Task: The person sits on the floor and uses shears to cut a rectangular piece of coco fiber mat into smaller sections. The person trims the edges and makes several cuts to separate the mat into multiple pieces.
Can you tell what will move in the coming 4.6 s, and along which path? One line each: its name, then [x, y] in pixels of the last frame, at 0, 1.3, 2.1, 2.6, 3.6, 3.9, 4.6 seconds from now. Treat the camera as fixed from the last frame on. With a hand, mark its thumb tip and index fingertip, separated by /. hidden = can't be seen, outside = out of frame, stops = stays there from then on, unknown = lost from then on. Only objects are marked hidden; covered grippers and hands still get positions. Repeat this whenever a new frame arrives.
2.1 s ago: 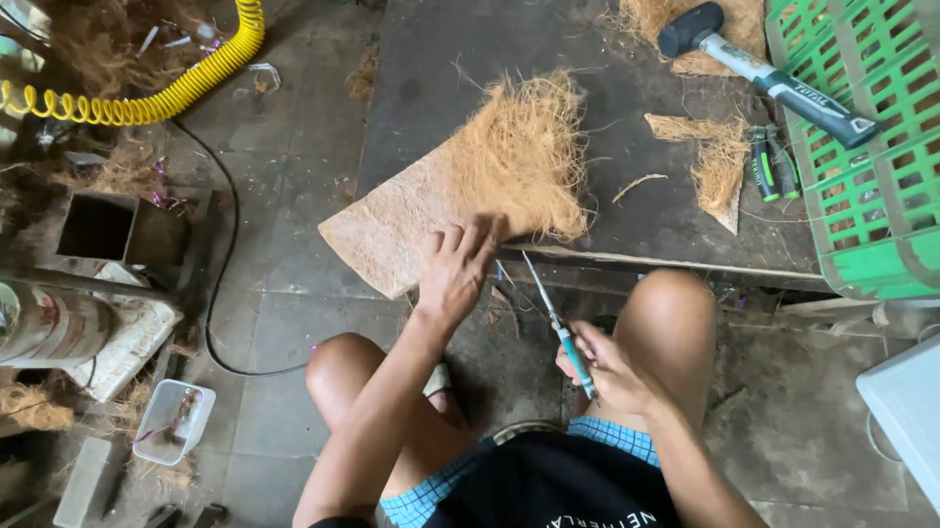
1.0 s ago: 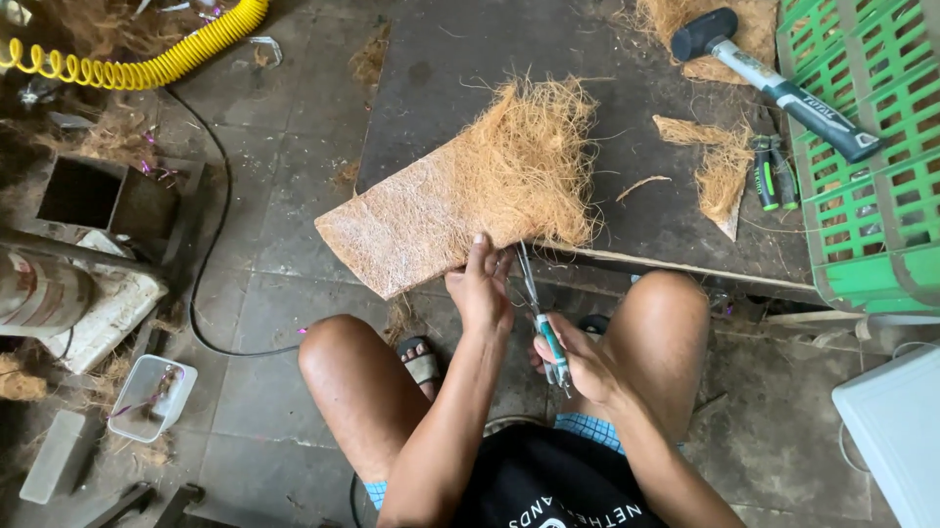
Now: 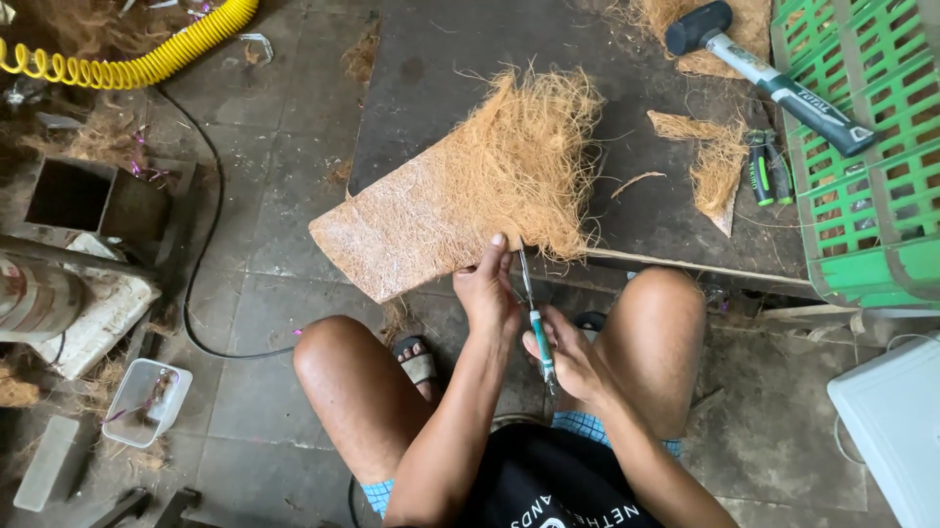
teal-handled shears: [535, 314] [524, 308] [518, 297] [512, 294] stops
coco fiber mat: [438, 201] [417, 198] stops
left hand: [503, 231]/[483, 257] [507, 225]/[484, 229] [500, 229]/[487, 243] [491, 220]/[486, 244] stops
right hand: [524, 336]/[526, 319] [509, 333]/[513, 312] [506, 314]/[514, 299] [496, 315]/[504, 301] [500, 311]/[504, 301] [498, 312]/[506, 299] [498, 301]/[511, 294]

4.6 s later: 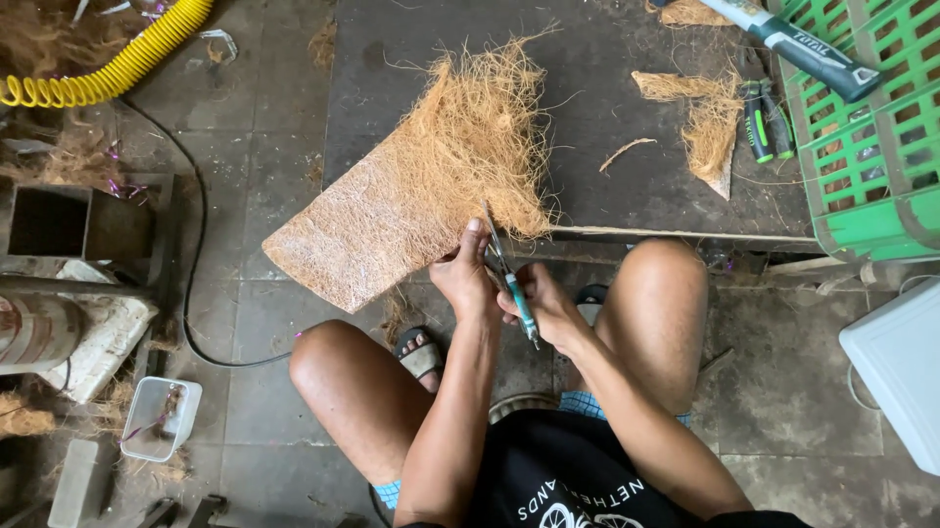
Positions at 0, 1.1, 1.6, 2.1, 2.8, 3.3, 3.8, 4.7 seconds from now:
coco fiber mat: [397, 194] [392, 190] [390, 193] [394, 193] [401, 197] [378, 189] [378, 193] [373, 197]
left hand: [483, 215]/[480, 241] [480, 215]/[480, 240] [479, 211]/[476, 242] [481, 216]/[480, 240] [491, 228]/[491, 246] [466, 206]/[457, 235] [464, 206]/[455, 238] [464, 211]/[465, 232]
right hand: [494, 292]/[508, 281] [493, 296]/[512, 304] [493, 300]/[515, 309] [496, 295]/[516, 295] [480, 287]/[506, 290] [497, 313]/[525, 315] [492, 310]/[516, 315] [483, 292]/[506, 300]

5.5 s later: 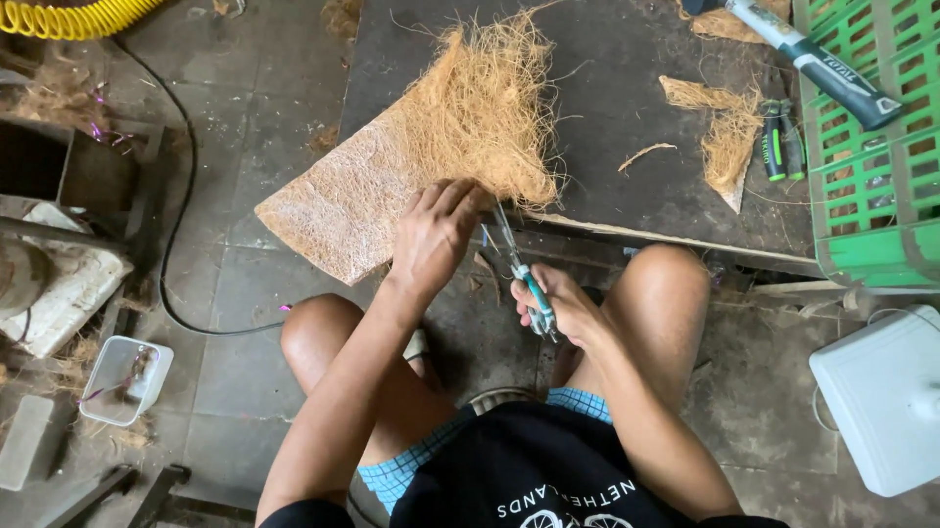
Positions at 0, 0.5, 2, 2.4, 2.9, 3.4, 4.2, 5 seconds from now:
teal-handled shears: [520, 271] [529, 277] [518, 256] [517, 255] [511, 241] [512, 240] [559, 234] [575, 239]
coco fiber mat: [394, 169] [394, 169] [404, 165] [405, 162] [411, 157] [426, 152] [465, 198] [472, 198]
left hand: [476, 212]/[481, 199] [480, 206]/[482, 195] [477, 213]/[488, 211] [478, 211]/[486, 210] [482, 210]/[491, 207] [461, 158]/[437, 110] [452, 198]/[466, 165] [460, 210]/[466, 173]
right hand: [508, 282]/[525, 295] [520, 292]/[528, 305] [500, 265]/[525, 280] [495, 269]/[522, 284] [488, 252]/[512, 264] [489, 262]/[515, 268] [547, 268]/[573, 256] [563, 272]/[592, 263]

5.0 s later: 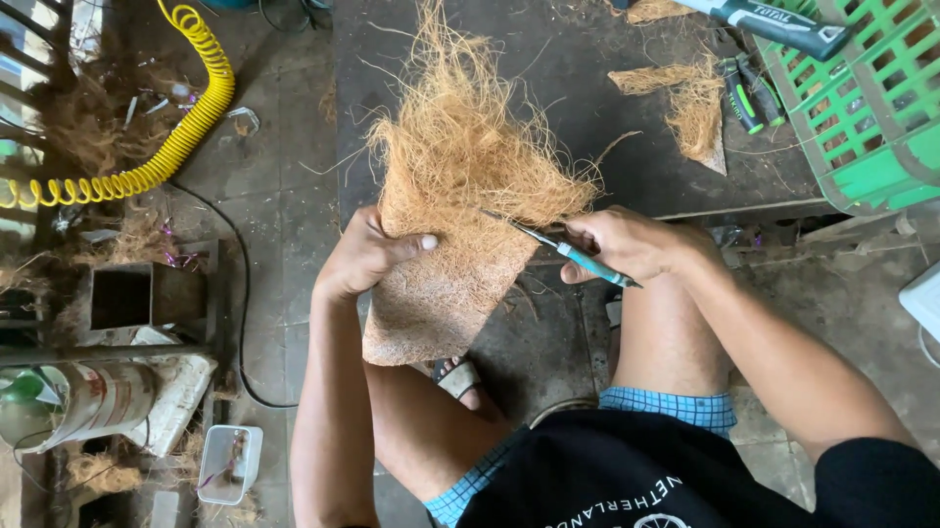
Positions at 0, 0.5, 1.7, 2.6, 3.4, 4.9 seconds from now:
teal-handled shears: [561, 248] [538, 235] [538, 244] [529, 234] [593, 249] [503, 286]
coco fiber mat: [452, 239] [467, 249] [474, 259] [486, 257] [431, 221] [388, 223]
left hand: [443, 253]/[443, 219] [468, 254]/[463, 221] [483, 256]/[478, 235] [482, 264]/[472, 248] [423, 212]/[407, 172] [428, 260]/[429, 271]
right hand: [557, 282]/[586, 265] [531, 261]/[571, 254] [530, 284]/[584, 270] [499, 258]/[529, 233] [605, 266]/[617, 274] [489, 300]/[509, 312]

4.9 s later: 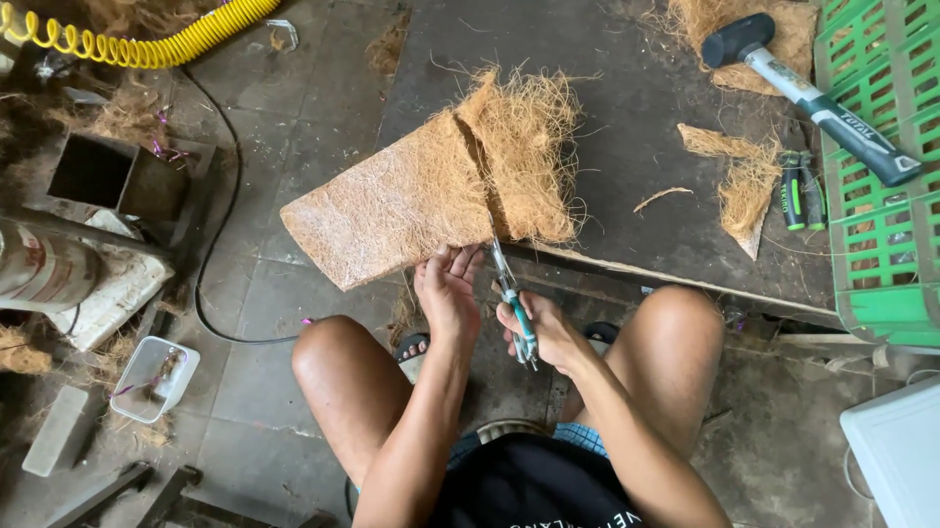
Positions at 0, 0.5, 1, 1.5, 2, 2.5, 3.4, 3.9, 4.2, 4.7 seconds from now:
teal-handled shears: [510, 296] [512, 292] [513, 290] [521, 288] [586, 284] [619, 282] [623, 287] [632, 286] [630, 289] [604, 288]
coco fiber mat: [416, 195] [415, 200] [427, 198] [450, 202] [501, 231] [512, 257] [527, 270] [533, 267] [536, 266] [546, 270]
left hand: [444, 246]/[440, 257] [474, 230]/[468, 245] [479, 234]/[471, 251] [486, 255]/[490, 266] [465, 246]/[430, 150] [487, 247]/[488, 235] [496, 258]/[496, 247] [509, 256]/[512, 245] [514, 255]/[519, 243] [532, 259]/[541, 242]
right hand: [493, 305]/[506, 323] [490, 296]/[510, 316] [493, 303]/[515, 314] [507, 309]/[524, 309] [577, 306]/[595, 297] [616, 311]/[635, 293] [605, 315]/[648, 319] [613, 315]/[655, 312] [605, 313]/[659, 315] [615, 324]/[622, 294]

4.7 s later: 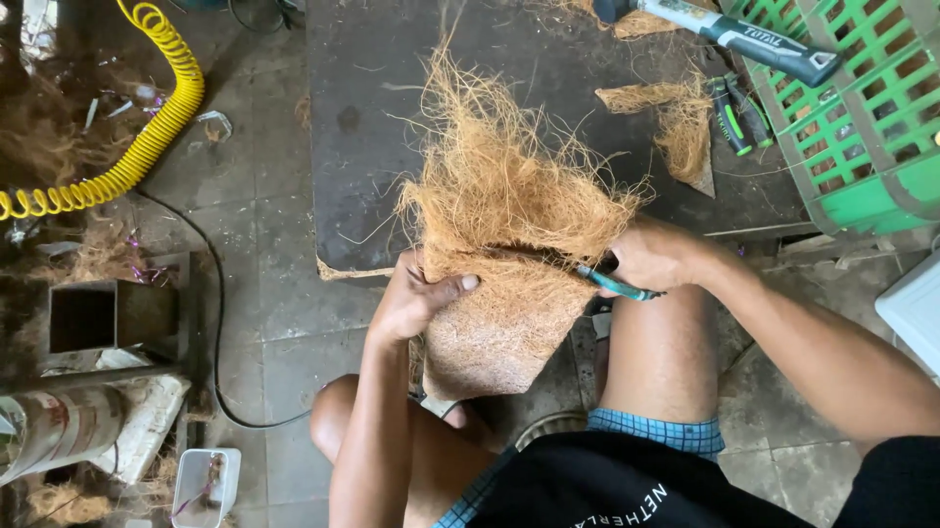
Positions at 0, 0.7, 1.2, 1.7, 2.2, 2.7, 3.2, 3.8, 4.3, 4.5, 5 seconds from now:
teal-handled shears: [582, 270] [578, 265] [597, 261] [562, 259] [572, 282] [591, 283] [546, 281] [559, 278] [553, 281] [544, 284] [534, 224]
coco fiber mat: [499, 289] [505, 288] [504, 297] [508, 303] [515, 337] [517, 333] [516, 339] [521, 336] [518, 339] [522, 344] [525, 358]
left hand: [482, 283]/[487, 262] [474, 255]/[472, 264] [472, 254]/[469, 265] [472, 259]/[470, 265] [477, 288]/[479, 290] [479, 288]/[480, 289] [484, 288]/[483, 292] [480, 290]/[479, 295] [489, 288]/[489, 295] [497, 288]/[495, 294] [486, 295]/[487, 300]
right hand: [603, 303]/[601, 270] [582, 301]/[623, 284] [612, 298]/[618, 262] [563, 292]/[582, 273] [576, 310]/[606, 296] [603, 308]/[631, 295] [551, 303]/[581, 284] [565, 308]/[597, 279] [564, 313]/[595, 277] [545, 312]/[581, 283] [531, 261]/[561, 247]

